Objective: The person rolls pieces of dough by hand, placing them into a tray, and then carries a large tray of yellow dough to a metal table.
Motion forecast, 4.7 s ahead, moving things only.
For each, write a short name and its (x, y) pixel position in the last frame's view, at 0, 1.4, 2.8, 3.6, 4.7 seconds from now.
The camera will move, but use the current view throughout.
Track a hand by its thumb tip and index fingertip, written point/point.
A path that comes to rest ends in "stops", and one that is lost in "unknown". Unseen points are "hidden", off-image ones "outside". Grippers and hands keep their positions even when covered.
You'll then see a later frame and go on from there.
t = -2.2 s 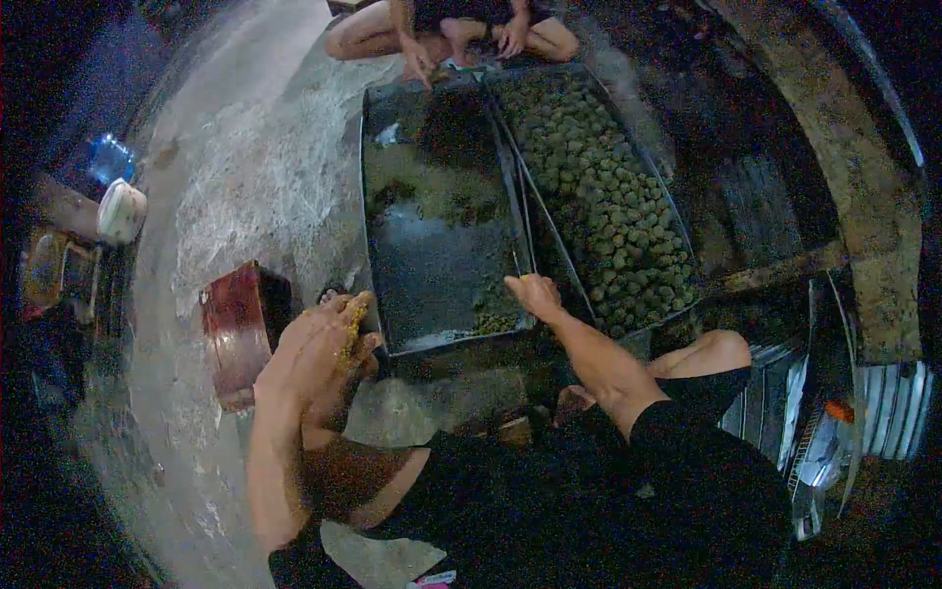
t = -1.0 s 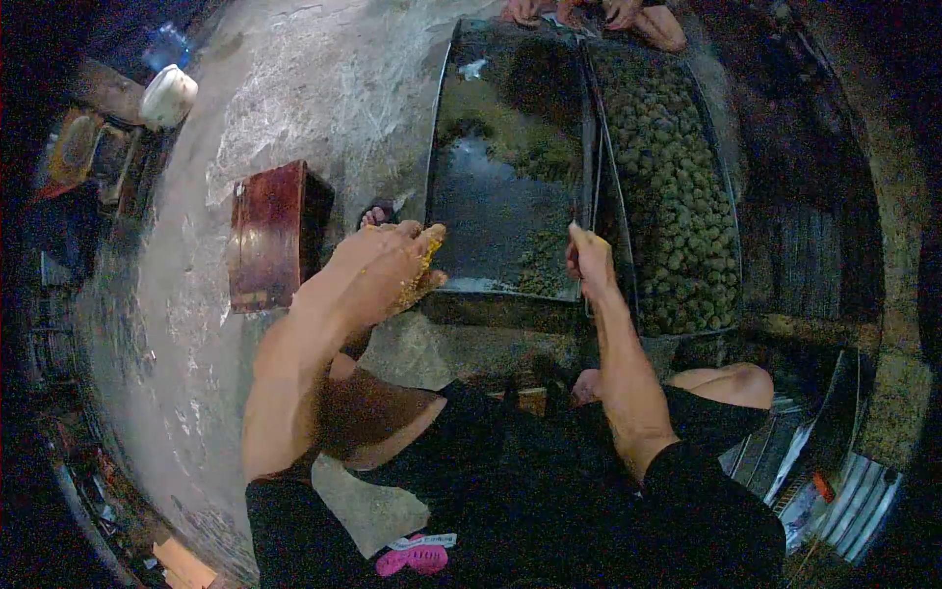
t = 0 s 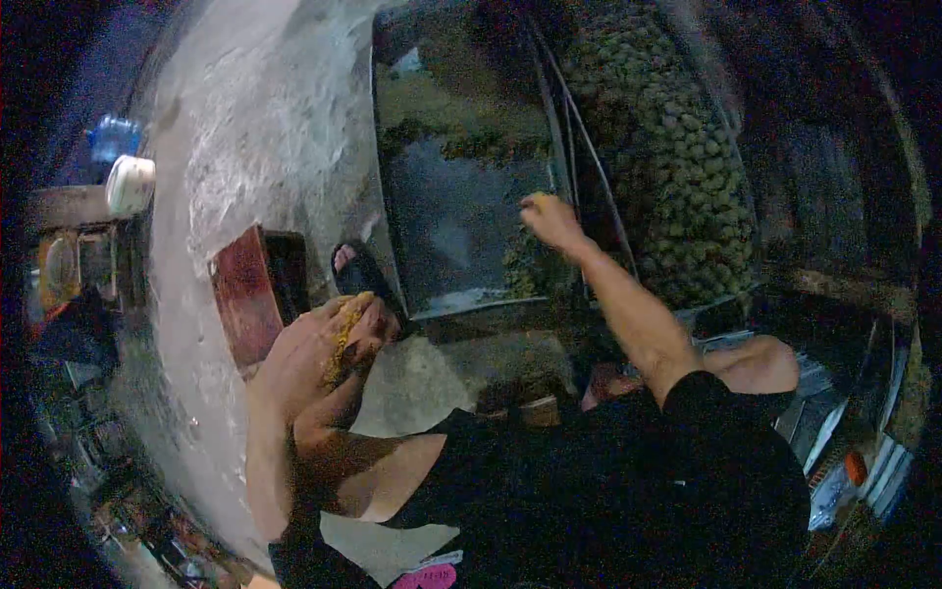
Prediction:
left hand: (363, 343)/(369, 298) (356, 361)/(347, 321) (371, 362)/(360, 324) (372, 371)/(362, 327) (345, 343)/(349, 300)
right hand: (535, 205)/(537, 196) (533, 259)/(548, 256) (536, 232)/(545, 255) (557, 224)/(552, 238) (520, 276)/(512, 268)

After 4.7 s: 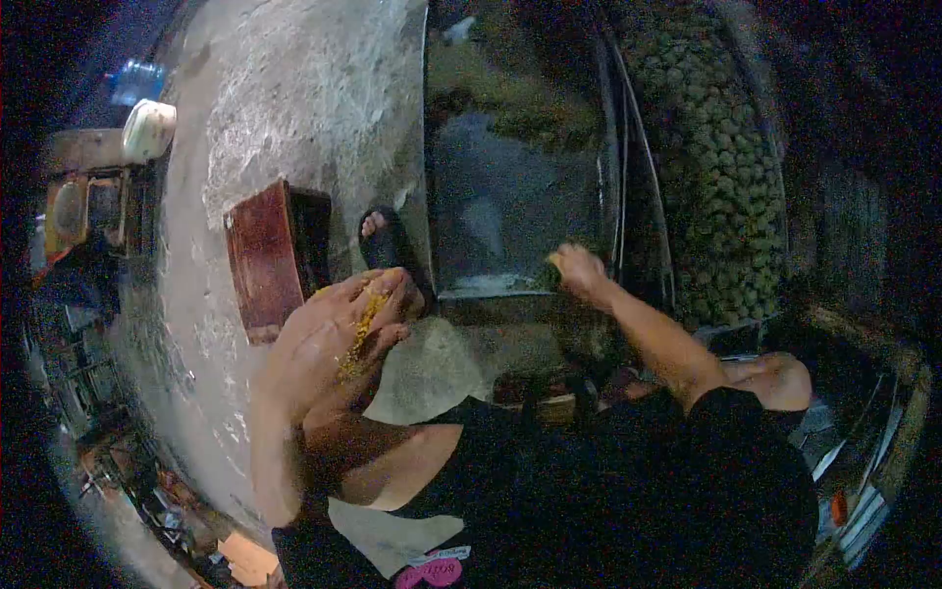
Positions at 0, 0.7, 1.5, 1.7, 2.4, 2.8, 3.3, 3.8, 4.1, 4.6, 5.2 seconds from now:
left hand: (395, 331)/(402, 283) (380, 333)/(380, 276) (380, 324)/(383, 277) (387, 329)/(389, 285) (396, 348)/(393, 293) (385, 353)/(383, 297) (399, 359)/(390, 301) (399, 364)/(396, 307) (405, 366)/(401, 310) (404, 376)/(399, 312) (411, 368)/(414, 304)
right hand: (557, 270)/(549, 261) (579, 258)/(576, 255) (568, 256)/(568, 255) (570, 226)/(572, 239) (583, 227)/(576, 234) (574, 247)/(585, 246) (586, 237)/(590, 246) (577, 234)/(584, 252) (602, 235)/(592, 244) (581, 263)/(591, 259) (581, 257)/(586, 258)

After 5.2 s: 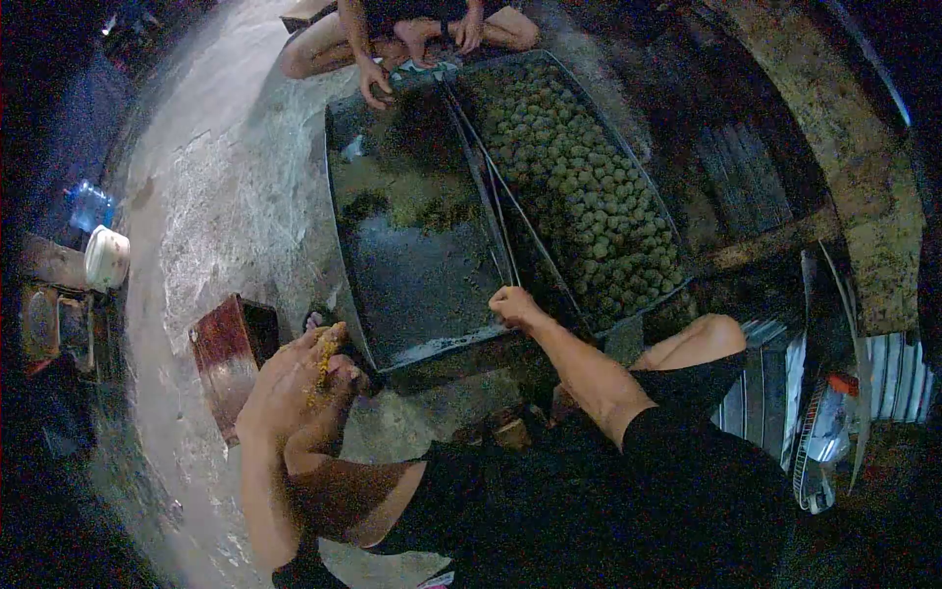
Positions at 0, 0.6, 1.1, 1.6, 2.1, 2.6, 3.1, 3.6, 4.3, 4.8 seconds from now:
green dough ball: (502, 306) (505, 295) (484, 279) (487, 304) (474, 270) (494, 292) (557, 246) hidden hidden hidden
left hand: (342, 375)/(336, 328) (345, 373)/(337, 329) (345, 371)/(334, 331) (348, 370)/(337, 330) (354, 370)/(345, 330) (346, 369)/(346, 330) (358, 356)/(358, 323) (344, 338)/(343, 307) (337, 326)/(329, 281) (325, 359)/(315, 311)
right hand: (486, 301)/(493, 303) (506, 270)/(496, 282) (490, 261)/(470, 273) (487, 271)/(479, 294) (489, 252)/(462, 265) (491, 244)/(489, 279) (562, 212)/(555, 230) (510, 185)/(515, 176) (447, 210)/(449, 190) (481, 312)/(474, 293)

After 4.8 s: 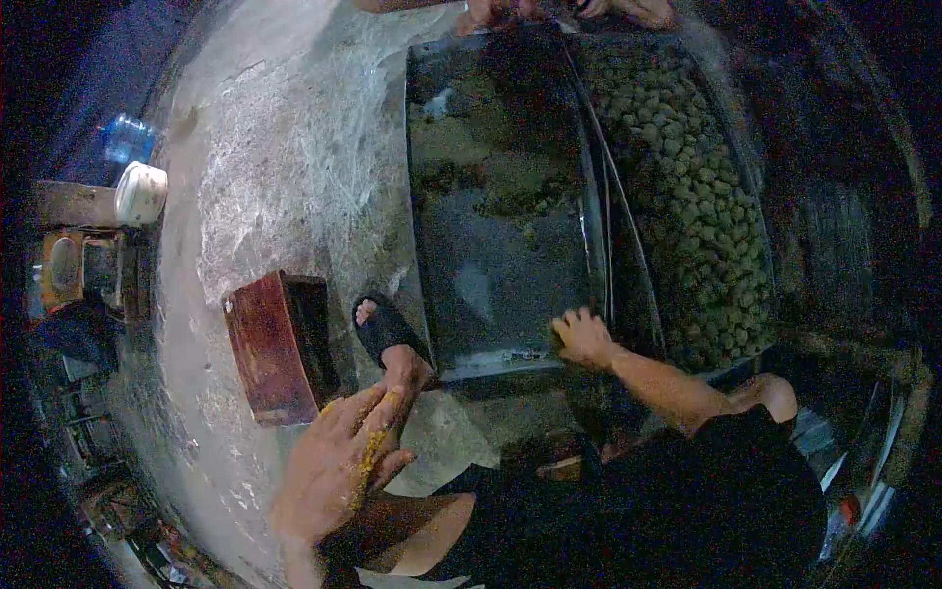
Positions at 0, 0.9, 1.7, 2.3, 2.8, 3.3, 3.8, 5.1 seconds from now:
left hand: (406, 458)/(395, 396) (399, 445)/(386, 387) (416, 488)/(411, 436) (399, 477)/(390, 427) (420, 502)/(395, 448) (415, 488)/(404, 443) (425, 494)/(406, 448) (421, 469)/(411, 420)
right hand: (564, 337)/(561, 313) (558, 325)/(558, 322) (548, 314)/(562, 316) (563, 332)/(581, 335) (579, 314)/(573, 335) (596, 325)/(590, 350) (592, 317)/(578, 335) (553, 341)/(540, 331)

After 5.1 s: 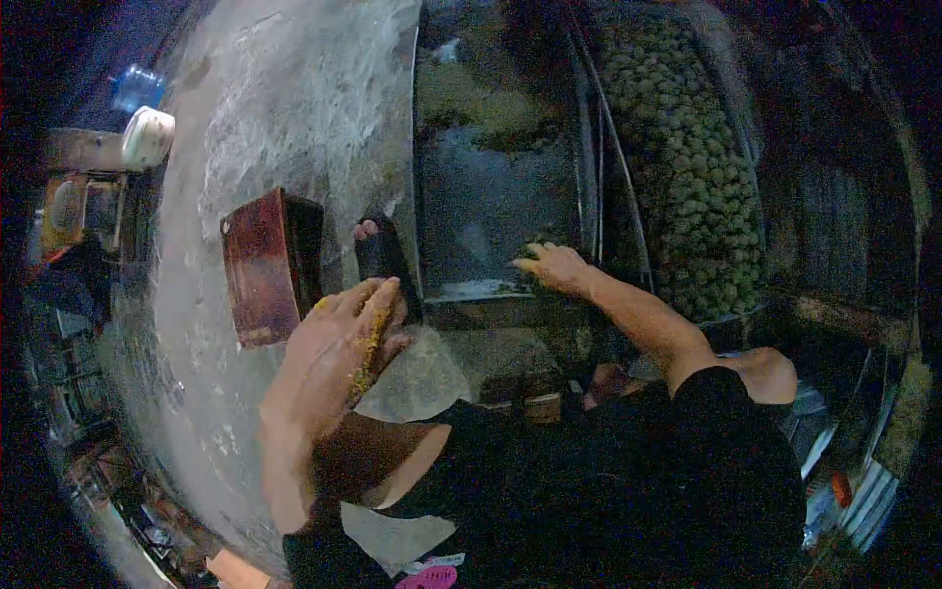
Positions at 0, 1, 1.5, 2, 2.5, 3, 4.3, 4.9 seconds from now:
green dough ball: hidden hidden hidden hidden (574, 264) (576, 254) (618, 249) hidden
left hand: (395, 339)/(391, 284) (393, 346)/(383, 285) (390, 354)/(375, 305) (387, 363)/(373, 311) (401, 358)/(388, 306) (416, 359)/(408, 303) (424, 370)/(433, 310) (413, 350)/(414, 290)
right hand: (541, 268)/(529, 258) (546, 232)/(554, 233) (550, 256)/(568, 252) (553, 256)/(571, 254) (559, 251)/(572, 253) (577, 233)/(573, 237) (633, 213)/(617, 230) (564, 260)/(562, 243)

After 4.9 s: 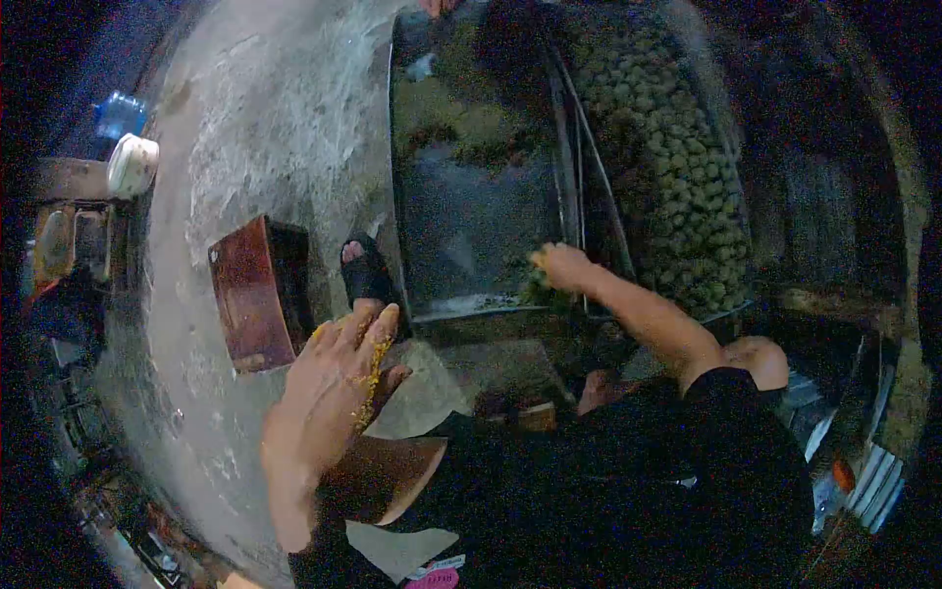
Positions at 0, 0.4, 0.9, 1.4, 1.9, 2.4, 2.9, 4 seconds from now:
left hand: (395, 369)/(392, 311) (386, 363)/(380, 299) (379, 362)/(372, 300) (396, 377)/(383, 320) (382, 385)/(364, 334) (383, 388)/(368, 340) (406, 376)/(394, 324) (403, 387)/(390, 332)
right hand: (545, 269)/(543, 253) (542, 251)/(540, 242) (533, 225)/(537, 224) (528, 264)/(545, 255) (535, 268)/(551, 263) (539, 267)/(550, 263) (538, 249)/(553, 260) (547, 234)/(547, 256)

